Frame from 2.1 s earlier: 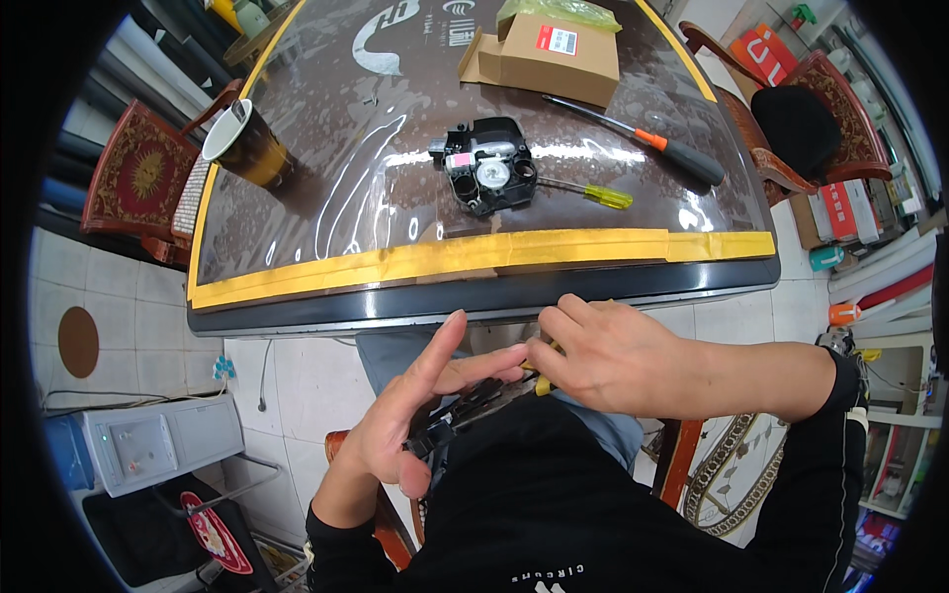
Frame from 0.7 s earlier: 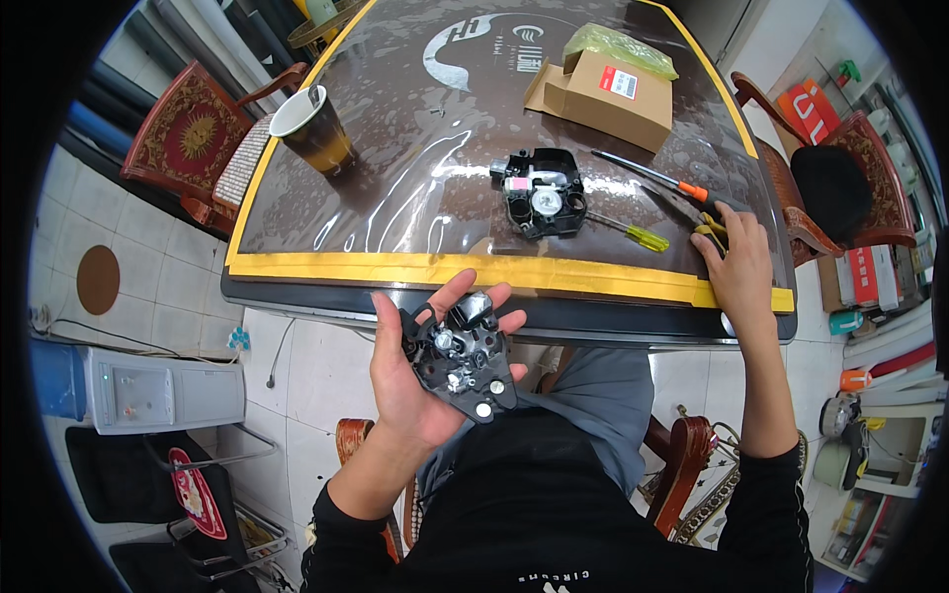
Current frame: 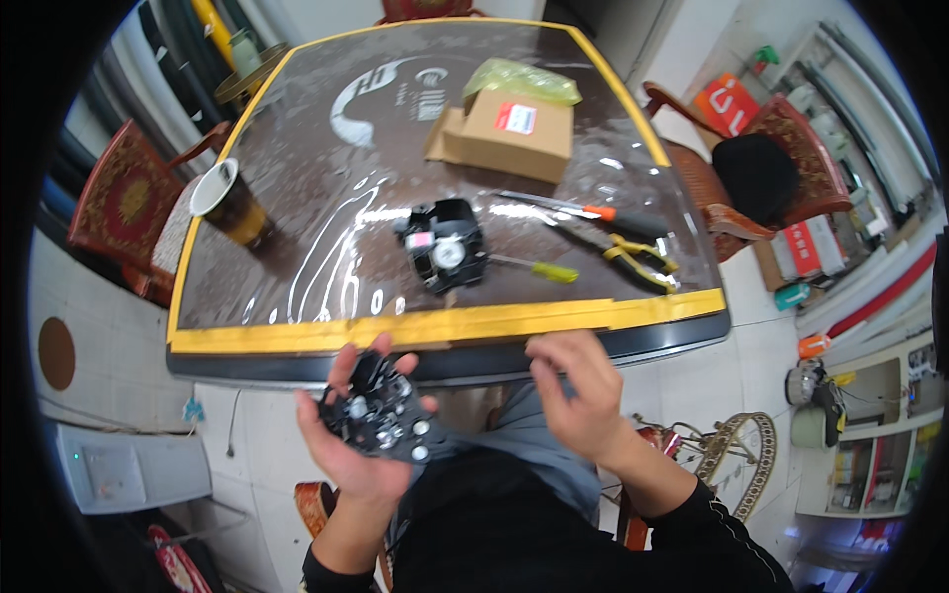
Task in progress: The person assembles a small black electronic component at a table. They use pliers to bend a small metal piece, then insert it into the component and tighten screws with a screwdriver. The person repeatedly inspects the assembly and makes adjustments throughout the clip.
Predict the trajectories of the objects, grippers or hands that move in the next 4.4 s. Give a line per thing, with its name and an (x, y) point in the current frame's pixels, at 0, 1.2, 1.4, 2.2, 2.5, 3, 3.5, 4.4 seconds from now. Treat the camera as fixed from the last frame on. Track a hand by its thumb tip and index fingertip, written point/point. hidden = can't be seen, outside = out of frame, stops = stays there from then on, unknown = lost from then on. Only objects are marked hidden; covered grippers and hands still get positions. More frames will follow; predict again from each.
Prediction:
black metal latch mechanism: (378, 411) (397, 415) (409, 428) (431, 426) (431, 420) (422, 429) (405, 470) (397, 430)
small yellow-green screwdriver: (538, 268) hidden hidden hidden hidden hidden hidden (498, 487)
left hand: (292, 392)/(349, 342) (293, 412)/(361, 344) (308, 424)/(372, 360) (318, 442)/(392, 352) (319, 426)/(392, 347) (305, 459)/(370, 357) (327, 529)/(343, 404) (284, 436)/(348, 318)
right hand: (545, 360)/(540, 341) (470, 452)/(464, 453) (472, 454)/(462, 459) (481, 453)/(465, 444) (482, 453)/(465, 443) (484, 454)/(472, 444) (456, 465)/(456, 430) (437, 453)/(442, 416)

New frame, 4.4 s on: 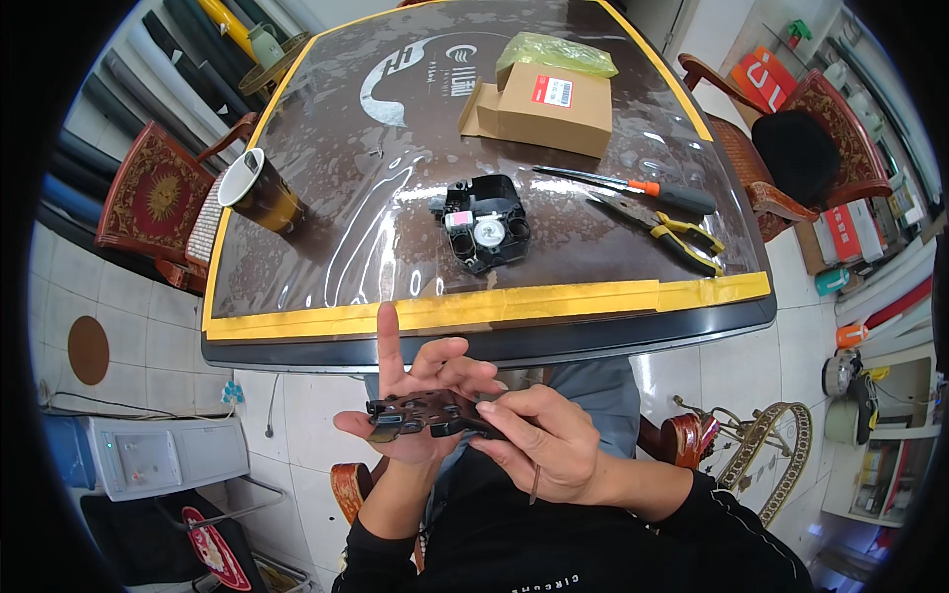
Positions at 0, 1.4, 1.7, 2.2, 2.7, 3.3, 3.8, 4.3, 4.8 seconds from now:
black metal latch mechanism: (434, 417) (429, 428) (431, 389) (424, 386) (448, 405) (445, 414) (460, 432) (455, 430) (442, 415)
small yellow-green screwdriver: (535, 477) (489, 410) (481, 394) (470, 368) (459, 342) (496, 409) (489, 413) (481, 417) (473, 422)
left hand: (318, 422)/(384, 301) (349, 498)/(405, 348) (330, 415)/(402, 309) (330, 381)/(415, 319) (373, 361)/(439, 329) (372, 411)/(456, 344) (421, 485)/(468, 346) (396, 477)/(464, 342) (368, 398)/(457, 347)
right hand: (475, 439)/(481, 402) (505, 425)/(527, 413) (488, 414)/(495, 392) (474, 405)/(481, 378) (467, 365)/(466, 341) (513, 412)/(505, 397) (523, 440)/(507, 424) (518, 443)/(508, 430) (506, 424)/(495, 413)

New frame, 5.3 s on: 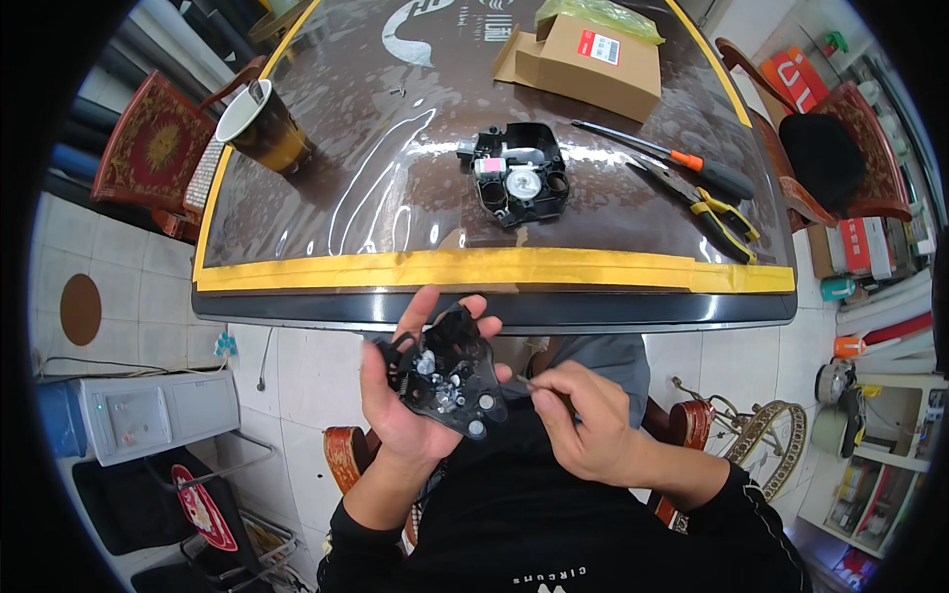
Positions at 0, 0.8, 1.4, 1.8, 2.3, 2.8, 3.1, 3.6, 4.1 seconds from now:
black metal latch mechanism: (446, 375) (471, 393) (447, 370) (454, 373) (446, 365) (454, 370) (468, 381) (448, 446) (455, 457)
left hand: (349, 344)/(426, 282) (356, 399)/(451, 325) (343, 371)/(412, 296) (353, 362)/(415, 312) (352, 352)/(413, 294) (365, 356)/(411, 299) (364, 415)/(403, 302) (333, 488)/(362, 351) (355, 512)/(376, 370)
right hand: (528, 396)/(530, 390) (514, 415)/(502, 411) (517, 416)/(509, 416) (515, 417)/(506, 415) (517, 410)/(511, 415) (516, 407)/(510, 415) (517, 411)/(506, 412) (507, 426)/(502, 428) (511, 427)/(507, 428)

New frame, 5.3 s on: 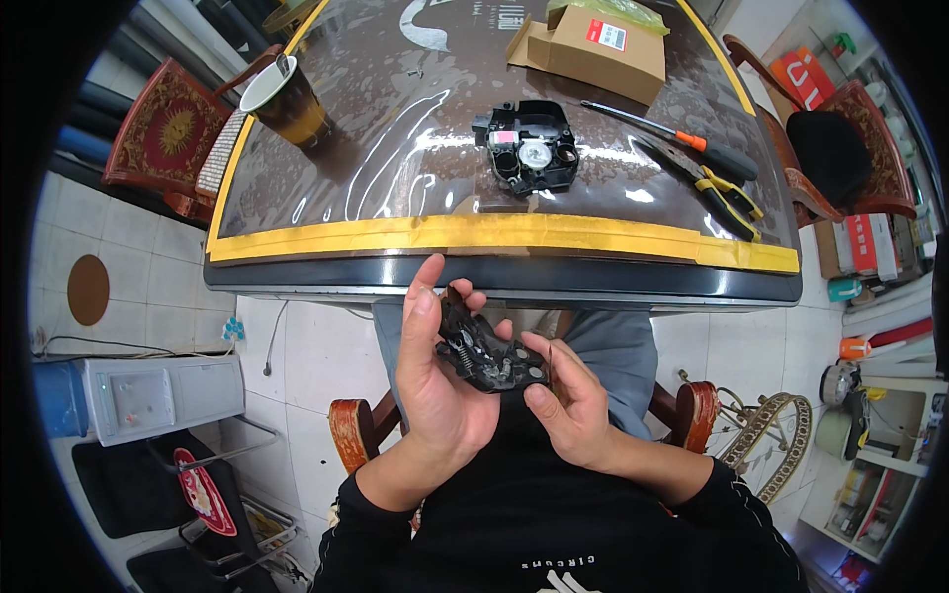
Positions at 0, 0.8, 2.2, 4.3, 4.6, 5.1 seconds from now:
black metal latch mechanism: (486, 353) (501, 366) (481, 414) (444, 311) stops
small yellow-green screwdriver: (552, 360) (542, 357) hidden (488, 345) stops
left hand: (418, 295)/(439, 259) (471, 319)/(436, 265) (351, 467)/(415, 329) (405, 411)/(395, 223) (406, 410)/(391, 225) (405, 385)/(373, 228)
right hand: (519, 389)/(524, 335) (527, 387)/(518, 341) (496, 432)/(536, 416) (523, 369)/(503, 340) (518, 364)/(500, 335) (509, 366)/(493, 334)

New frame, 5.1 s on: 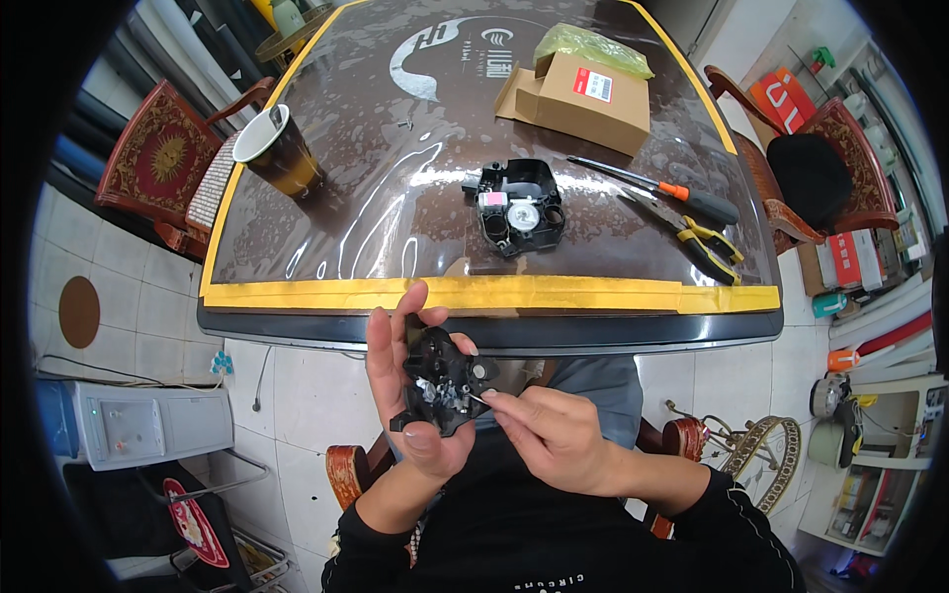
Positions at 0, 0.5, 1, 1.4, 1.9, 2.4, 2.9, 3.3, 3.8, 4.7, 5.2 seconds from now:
black metal latch mechanism: (440, 382) (437, 374) (438, 369) (440, 368) (438, 366) (443, 369) (451, 374) (458, 380) (469, 388) (499, 473) (498, 467)
small yellow-green screwdriver: (479, 397) (473, 400) (465, 402) (467, 403) (464, 401) (464, 401) (466, 411) (467, 420) (469, 430) (498, 504) (501, 497)
left hand: (411, 450)/(371, 296) (363, 353)/(395, 290) (352, 340)/(408, 289) (366, 331)/(421, 287) (367, 324)/(423, 283) (380, 320)/(431, 283) (403, 323)/(435, 285) (413, 327)/(449, 291) (405, 336)/(488, 306) (464, 432)/(523, 419) (443, 422)/(524, 406)
right hand: (502, 419)/(486, 393) (509, 422)/(485, 397) (507, 426)/(482, 401) (523, 419)/(511, 405) (520, 419)/(486, 397) (520, 419)/(489, 393) (525, 420)/(527, 400) (528, 423)/(518, 408) (527, 437)/(494, 422) (535, 515)/(509, 501) (533, 509)/(513, 493)

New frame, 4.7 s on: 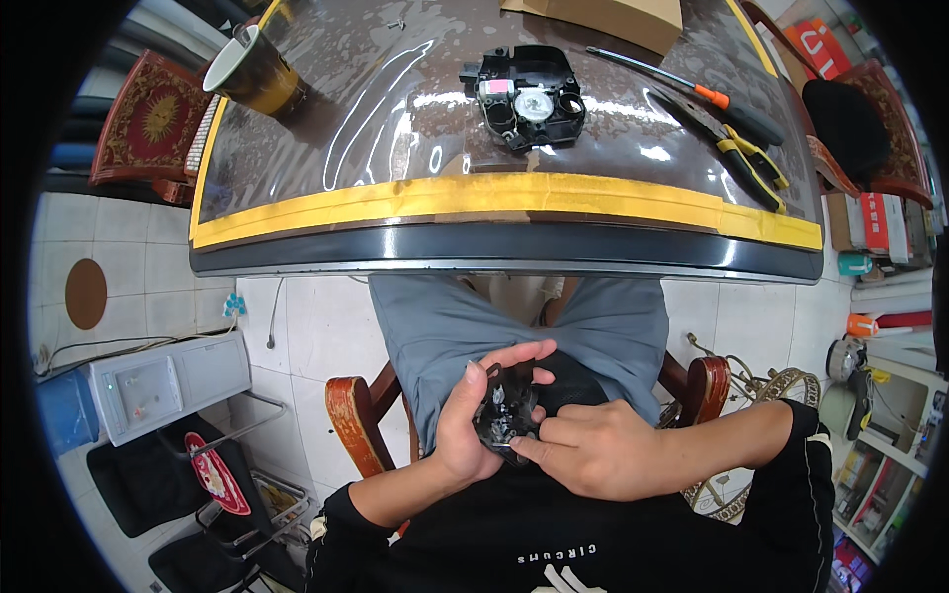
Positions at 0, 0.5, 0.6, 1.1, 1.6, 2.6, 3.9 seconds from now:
black metal latch mechanism: (506, 409) (505, 403) (506, 401) (504, 394) (501, 386) (506, 346) (506, 376)
small yellow-green screwdriver: (504, 445) (508, 437) (513, 434) (514, 423) (529, 405) (578, 363) (541, 366)
left hand: (466, 361)/(536, 346) (442, 349)/(538, 331) (440, 347)/(534, 329) unknown
right hand: (546, 458)/(517, 442) (543, 452)/(521, 434) (544, 447)/(525, 428) (547, 435)/(535, 416) (563, 419)/(552, 403) (539, 369)/(537, 363) (514, 378)/(516, 382)

